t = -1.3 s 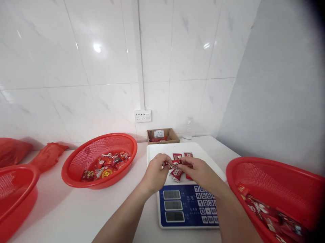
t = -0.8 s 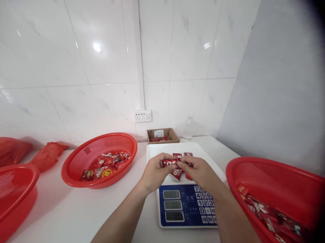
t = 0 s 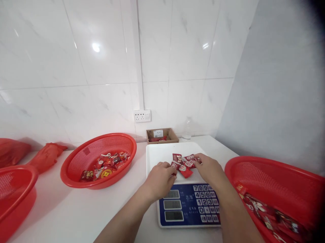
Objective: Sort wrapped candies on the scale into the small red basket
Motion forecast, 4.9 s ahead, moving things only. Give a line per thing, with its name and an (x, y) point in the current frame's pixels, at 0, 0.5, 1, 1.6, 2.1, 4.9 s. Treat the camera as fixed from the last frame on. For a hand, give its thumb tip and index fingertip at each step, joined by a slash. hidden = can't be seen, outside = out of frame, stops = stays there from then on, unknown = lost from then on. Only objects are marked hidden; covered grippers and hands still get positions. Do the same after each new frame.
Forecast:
red candy with checkered ends: (174, 166) (169, 162) (170, 162) (169, 166) (169, 166) (171, 160)
left hand: (175, 176)/(179, 176) (174, 174)/(175, 171) (176, 177)/(177, 169) outside/(183, 238) outside (170, 165)/(169, 153)
right hand: (196, 160)/(192, 157) (185, 168)/(179, 171) (189, 160)/(185, 155) outside outside unknown

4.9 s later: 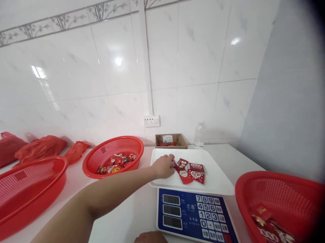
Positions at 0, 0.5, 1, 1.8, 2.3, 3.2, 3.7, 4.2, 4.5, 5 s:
dark red candy with white lettering: (197, 167) (197, 167) (197, 167) (197, 167) (197, 167) (188, 160) (128, 140) hidden hidden hidden
red candy with checkered ends: (174, 165) (186, 166) (144, 145) hidden hidden hidden hidden hidden hidden hidden
small dark red candy packet: (183, 164) (183, 164) (183, 164) (183, 164) (183, 164) (188, 158) (128, 139) hidden hidden hidden
bright red candy with round logo: (185, 176) (185, 176) (185, 176) (178, 168) hidden hidden hidden hidden hidden hidden
dark red candy with white logo: (197, 176) (197, 176) (197, 176) (197, 176) (197, 176) (189, 162) (128, 142) hidden hidden hidden
left hand: (173, 170)/(174, 158) (188, 168)/(184, 160) (144, 148)/(146, 144) (168, 169)/(177, 169) (144, 154)/(144, 150) (192, 163)/(186, 157) (132, 143)/(128, 141) (126, 152)/(124, 149) (128, 151)/(126, 147) (190, 185)/(190, 168)

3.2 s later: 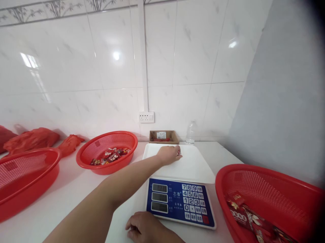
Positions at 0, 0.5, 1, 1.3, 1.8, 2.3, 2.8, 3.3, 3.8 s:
dark red candy with white lettering: (178, 153) (123, 134) hidden hidden hidden hidden hidden hidden hidden
small dark red candy packet: (178, 152) (122, 133) hidden hidden hidden hidden hidden hidden hidden
dark red candy with white logo: (179, 155) (123, 136) hidden hidden hidden hidden hidden hidden hidden
left hand: (181, 156)/(177, 151) (126, 137)/(123, 135) (120, 145)/(118, 142) (122, 144)/(120, 140) (177, 173)/(178, 159) (166, 166)/(169, 157) (162, 163)/(165, 154) (160, 162)/(163, 152) (162, 164)/(165, 154)
right hand: (129, 235)/(123, 232) (130, 231)/(124, 232) (129, 228)/(124, 233) (128, 226)/(124, 231) outside/(181, 239) outside/(238, 212) outside/(299, 230) (247, 198)/(245, 193) (249, 216)/(248, 210)

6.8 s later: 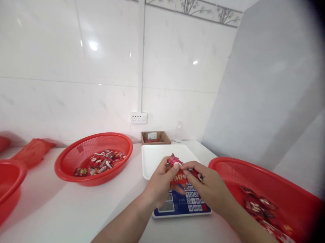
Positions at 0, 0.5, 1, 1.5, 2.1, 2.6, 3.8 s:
orange-red candy with gold lettering: (178, 178) (158, 163) (164, 169) (165, 170) (162, 192) hidden hidden
red candy with gold end: (175, 162) (157, 151) (159, 151) (160, 151) (155, 149) (156, 147) (158, 150)
long red Coco candy: hidden (178, 154) (172, 149) (170, 150) (166, 153) (168, 151) (167, 154)
red candy with checkered ends: hidden (182, 161) (176, 164) (179, 165) (180, 170) (180, 167) (180, 167)
left hand: (180, 163)/(181, 161) (160, 150)/(157, 147) (168, 153)/(168, 154) (170, 155)/(171, 156) (166, 156)/(164, 153) (165, 153)/(164, 149) (163, 151)/(165, 156)
right hand: (185, 169)/(181, 170) (180, 145)/(182, 143) (171, 148)/(170, 144) (170, 150)/(173, 159) (170, 149)/(167, 150) (171, 150)/(171, 147) (170, 156)/(167, 148)

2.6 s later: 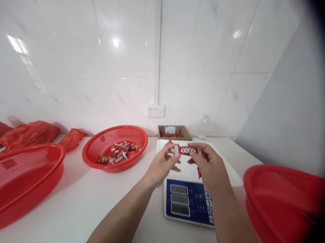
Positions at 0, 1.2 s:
left hand: (181, 153)/(180, 147) (178, 150)/(181, 155)
right hand: (190, 150)/(189, 145) (188, 157)/(184, 146)

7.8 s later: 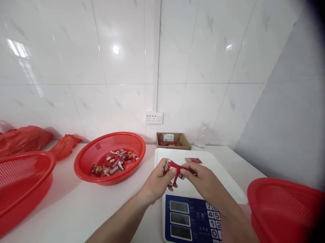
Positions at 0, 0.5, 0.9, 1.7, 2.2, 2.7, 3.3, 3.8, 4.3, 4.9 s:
red candy with gold end: (193, 161) (193, 161) (193, 161) (189, 163) (191, 165) (190, 169) (189, 168) (192, 173) (184, 171) (186, 169)
long red Coco candy: (175, 168) (197, 163) (189, 169) (185, 176) (185, 176) (183, 175) (181, 184) stops
red candy with checkered ends: (173, 181) (171, 164) (172, 167) (174, 173) (171, 172) (172, 171) (172, 168) stops
left hand: (178, 167)/(176, 169) (170, 170)/(173, 157) (171, 174)/(177, 171) (175, 179)/(177, 177) (176, 180)/(177, 175) (177, 182)/(178, 178) (177, 181)/(176, 173) (179, 181)/(176, 175) (181, 186)/(180, 179) (181, 186)/(180, 181)
right hand: (182, 168)/(179, 171) (200, 160)/(197, 163) (190, 166)/(192, 159) (190, 169)/(186, 162) (191, 170)/(188, 168) (190, 180)/(182, 178) (183, 180)/(183, 185) (191, 175)/(183, 172) (188, 174)/(181, 172) (187, 171)/(179, 172)

